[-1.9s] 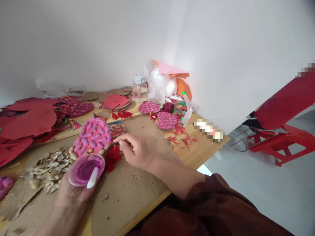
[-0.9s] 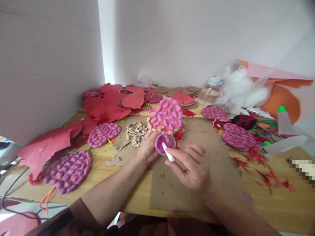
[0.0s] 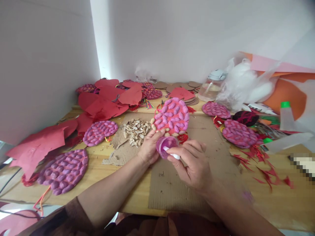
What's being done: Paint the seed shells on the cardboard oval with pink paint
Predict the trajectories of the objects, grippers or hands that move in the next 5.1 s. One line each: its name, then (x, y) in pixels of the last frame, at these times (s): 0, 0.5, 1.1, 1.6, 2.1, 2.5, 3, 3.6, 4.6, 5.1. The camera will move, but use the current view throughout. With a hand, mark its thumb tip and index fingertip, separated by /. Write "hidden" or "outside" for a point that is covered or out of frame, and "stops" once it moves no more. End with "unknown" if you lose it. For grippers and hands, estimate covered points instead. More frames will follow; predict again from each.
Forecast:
white paintbrush: (172, 153) (185, 148) (183, 151) (199, 136) (192, 138) (196, 138) (193, 138) (196, 137) (197, 135) (200, 135)
right hand: (170, 154)/(168, 153) (188, 151)/(183, 148) (184, 152)/(182, 151) (201, 138)/(200, 135) (193, 140)/(190, 138) (195, 139)/(194, 138) (195, 139)/(194, 137) (197, 137)/(195, 137) (200, 136)/(198, 136) (201, 136)/(200, 135)

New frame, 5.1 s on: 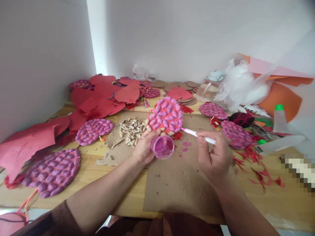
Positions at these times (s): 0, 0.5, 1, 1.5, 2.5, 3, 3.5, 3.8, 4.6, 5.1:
white paintbrush: (198, 136) (198, 135) (193, 138) (194, 139) (190, 139) (195, 138) (190, 138) (190, 138) (199, 134) (198, 134)
right hand: (199, 137)/(197, 136) (199, 137)/(197, 137) (194, 139)/(193, 139) (194, 139)/(192, 140) (192, 140)/(189, 141) (194, 140)/(192, 139) (193, 139)/(191, 139) (193, 139)/(191, 139) (198, 137)/(197, 135) (199, 137)/(198, 134)

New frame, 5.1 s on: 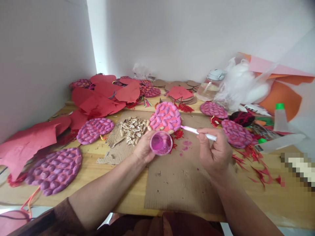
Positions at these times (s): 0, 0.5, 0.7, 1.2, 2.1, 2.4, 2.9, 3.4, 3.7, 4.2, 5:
white paintbrush: (198, 132) (193, 137) (195, 135) (193, 137) (199, 134) (186, 146) (171, 151) (179, 149) (179, 149) (199, 134) (199, 132)
right hand: (199, 136)/(198, 133) (195, 138)/(193, 137) (196, 137)/(195, 135) (195, 138)/(193, 137) (199, 138)/(198, 135) (190, 150)/(185, 146) (171, 152)/(170, 150) (177, 152)/(174, 150) (183, 151)/(179, 150) (202, 135)/(200, 133) (202, 135)/(201, 132)

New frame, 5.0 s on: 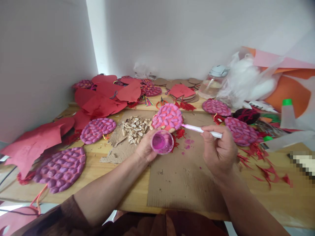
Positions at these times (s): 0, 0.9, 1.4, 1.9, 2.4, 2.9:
cardboard oval covered with pink seed shells: (167, 117) (166, 117) (166, 117) (167, 116) (169, 115) (181, 119)
small clear cup of pink paint: (162, 142) (164, 143) (166, 143) (168, 144) (169, 147) (171, 151)
white paintbrush: (201, 130) (201, 135) (179, 152) (168, 154) (173, 154) (175, 162)
left hand: (163, 128)/(161, 131) (162, 129)/(162, 129) (163, 130)/(164, 131) (166, 129)/(164, 128) (168, 130)/(164, 132) (172, 132)/(167, 132)
right hand: (204, 133)/(203, 130) (204, 137)/(202, 134) (182, 155)/(178, 151) (172, 165)/(172, 154) (181, 137)/(181, 139) (189, 129)/(192, 133)

